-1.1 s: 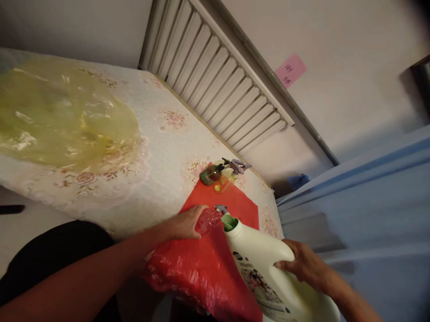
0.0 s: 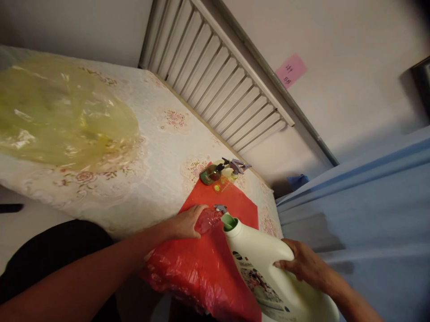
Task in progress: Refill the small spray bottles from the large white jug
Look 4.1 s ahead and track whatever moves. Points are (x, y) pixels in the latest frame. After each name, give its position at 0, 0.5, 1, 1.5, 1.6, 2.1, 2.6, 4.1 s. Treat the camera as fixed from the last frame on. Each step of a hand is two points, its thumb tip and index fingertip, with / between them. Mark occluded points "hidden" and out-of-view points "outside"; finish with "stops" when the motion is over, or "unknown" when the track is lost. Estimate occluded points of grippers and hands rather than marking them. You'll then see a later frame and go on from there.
large white jug with green spout: (275, 276) (276, 276) (275, 275) (276, 276) (276, 276) (276, 276) (274, 276) (263, 246)
right hand: (274, 262)/(274, 257) (274, 262)/(274, 257) (274, 262)/(274, 257) (275, 262)/(275, 258) (274, 262)/(276, 258) (274, 262)/(274, 257) (273, 262)/(273, 257) (277, 249)/(281, 252)

